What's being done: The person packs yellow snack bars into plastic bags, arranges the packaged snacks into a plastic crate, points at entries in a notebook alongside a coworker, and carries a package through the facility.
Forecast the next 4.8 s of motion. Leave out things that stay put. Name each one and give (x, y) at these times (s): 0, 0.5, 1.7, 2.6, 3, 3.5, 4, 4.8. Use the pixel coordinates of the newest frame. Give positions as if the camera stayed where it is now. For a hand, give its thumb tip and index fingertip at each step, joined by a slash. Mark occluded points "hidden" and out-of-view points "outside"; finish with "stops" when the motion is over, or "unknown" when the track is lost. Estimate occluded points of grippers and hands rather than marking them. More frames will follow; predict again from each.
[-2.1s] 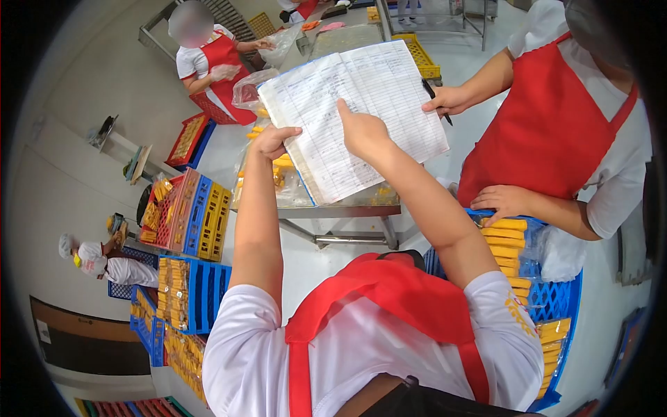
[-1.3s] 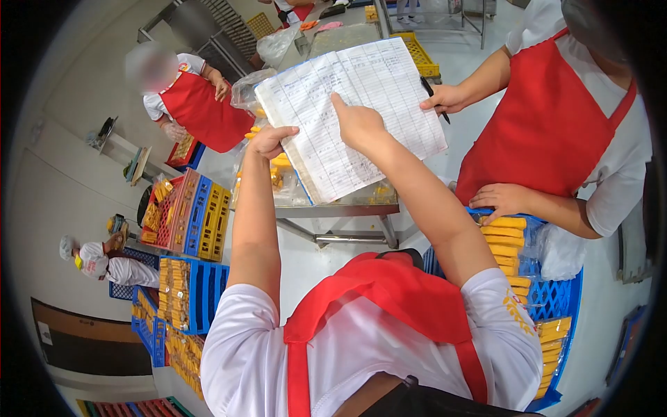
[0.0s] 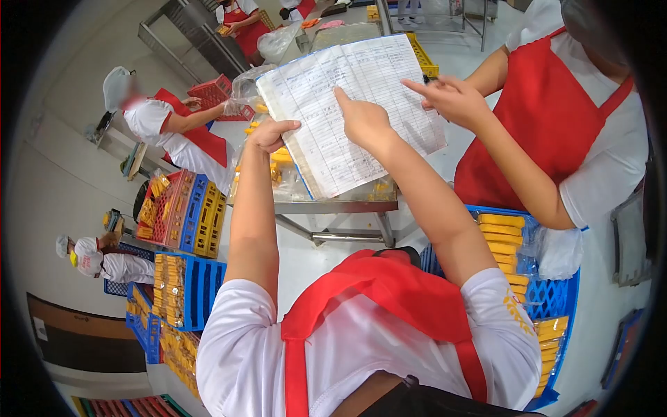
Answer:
right hand: (356, 118)/(342, 90) (357, 119)/(345, 87) (351, 114)/(339, 88) (354, 126)/(343, 99) (357, 145)/(349, 115) (364, 155)/(354, 125) (366, 165)/(357, 137) (364, 163)/(358, 132)

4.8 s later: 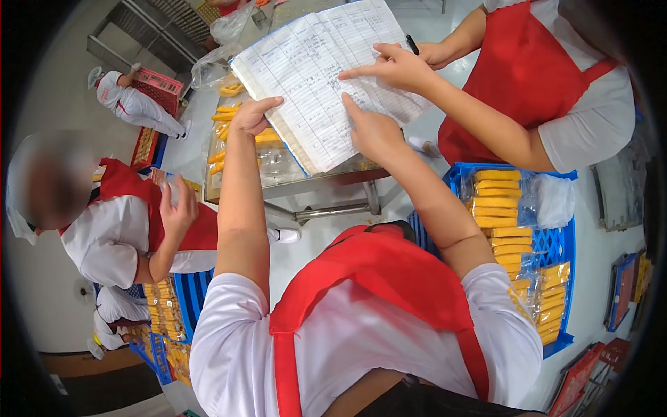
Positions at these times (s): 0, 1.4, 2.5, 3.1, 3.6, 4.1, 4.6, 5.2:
right hand: (361, 131)/(349, 98) (352, 120)/(343, 94) (349, 118)/(341, 90) (375, 155)/(372, 162) (368, 137)/(364, 145) (364, 144)/(359, 153) (371, 134)/(365, 125) (364, 134)/(354, 119)

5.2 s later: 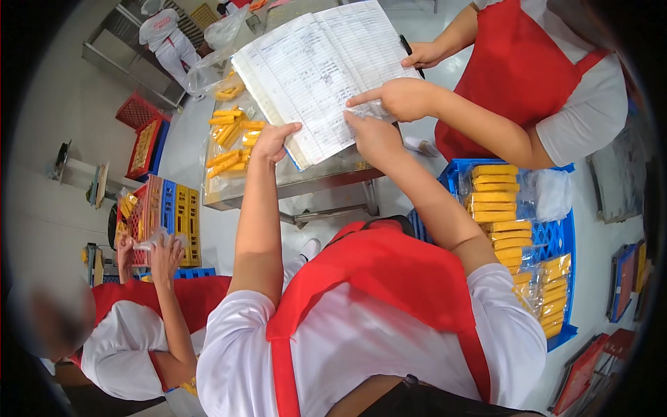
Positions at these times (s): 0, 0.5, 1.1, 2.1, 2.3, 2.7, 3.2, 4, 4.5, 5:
right hand: (360, 131)/(349, 116) (361, 135)/(352, 116) (371, 138)/(368, 114) (373, 135)/(371, 114) (372, 137)/(370, 113) (373, 138)/(369, 113) (369, 169)/(364, 154) (371, 160)/(366, 141) stops

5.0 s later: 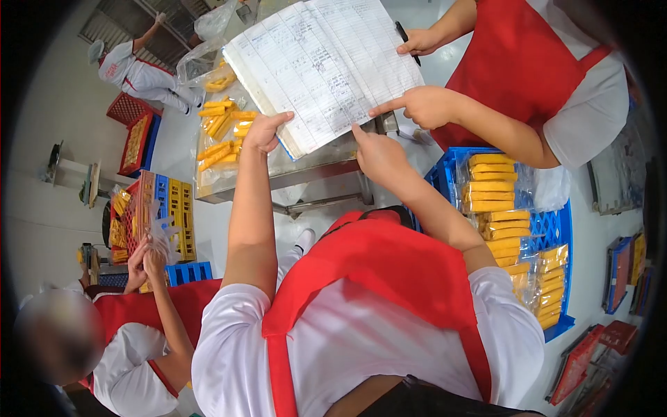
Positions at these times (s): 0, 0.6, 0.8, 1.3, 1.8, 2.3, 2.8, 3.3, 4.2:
open notebook with handwritten tables: (324, 70) (325, 69) hidden hidden hidden hidden (329, 66) (348, 47) outside
right hand: (363, 148)/(358, 127) (363, 151)/(357, 131) (364, 149)/(359, 128) (364, 147)/(359, 129) (363, 145)/(356, 124) (363, 144)/(352, 120) (363, 139)/(353, 117) (392, 106)/(371, 68) (355, 156)/(347, 130)

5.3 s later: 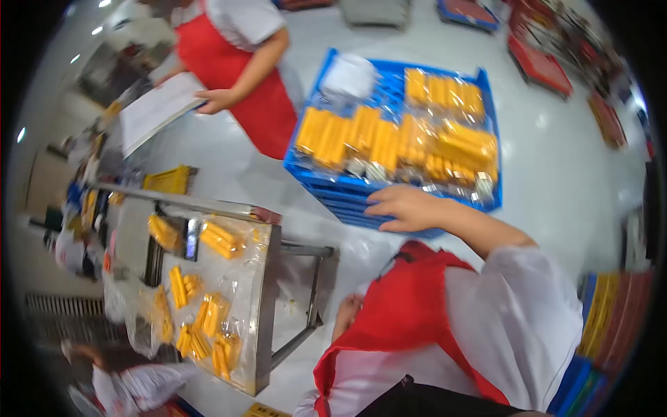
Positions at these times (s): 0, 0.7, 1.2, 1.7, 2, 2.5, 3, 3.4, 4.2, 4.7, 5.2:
clear bag of yellow snack bars: (466, 146) (467, 148) (478, 243) (370, 361) (389, 356) (399, 368) (422, 334) (523, 258) (576, 252) (594, 274) (599, 218)
left hand: (361, 297)/(363, 299) (444, 248)/(442, 242) (438, 264)/(404, 241) (357, 373)/(337, 334) (389, 370)/(361, 335) (407, 387)/(381, 345) (425, 347)/(371, 334) (515, 269)/(471, 254) unknown
right hand: (385, 229)/(372, 212) (473, 160)/(455, 118) (465, 240)/(450, 179) (412, 276)/(406, 278) (399, 302)/(388, 324) (403, 315)/(396, 343) (433, 287)/(411, 301) (517, 239)/(495, 261) (563, 229)/(551, 258) (581, 257)/(572, 284) (588, 205)/(583, 233)

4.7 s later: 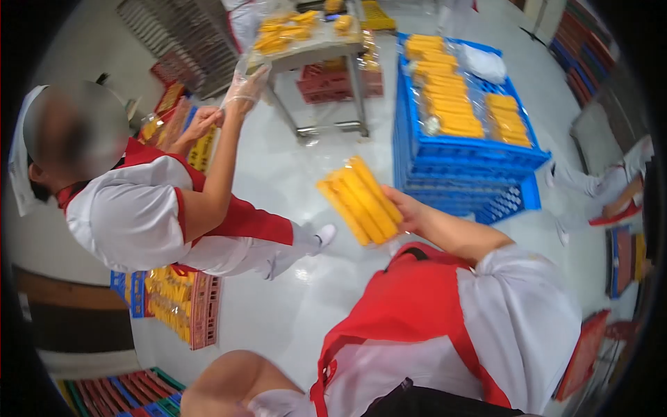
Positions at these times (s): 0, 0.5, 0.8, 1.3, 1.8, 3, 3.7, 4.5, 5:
clear bag of yellow snack bars: (360, 200) (429, 210) (467, 206) (435, 251) (337, 325) (131, 249) (126, 225) (128, 286) (130, 298)
left hand: outside outside (545, 400)/(561, 386) unknown
right hand: (384, 184)/(350, 196) (453, 196)/(418, 213) (487, 194)/(456, 206) (458, 228)/(424, 247) (355, 313)/(334, 319) (132, 250)/(134, 241) (119, 235)/(116, 218) (133, 310)/(123, 289) (134, 324)/(130, 301)

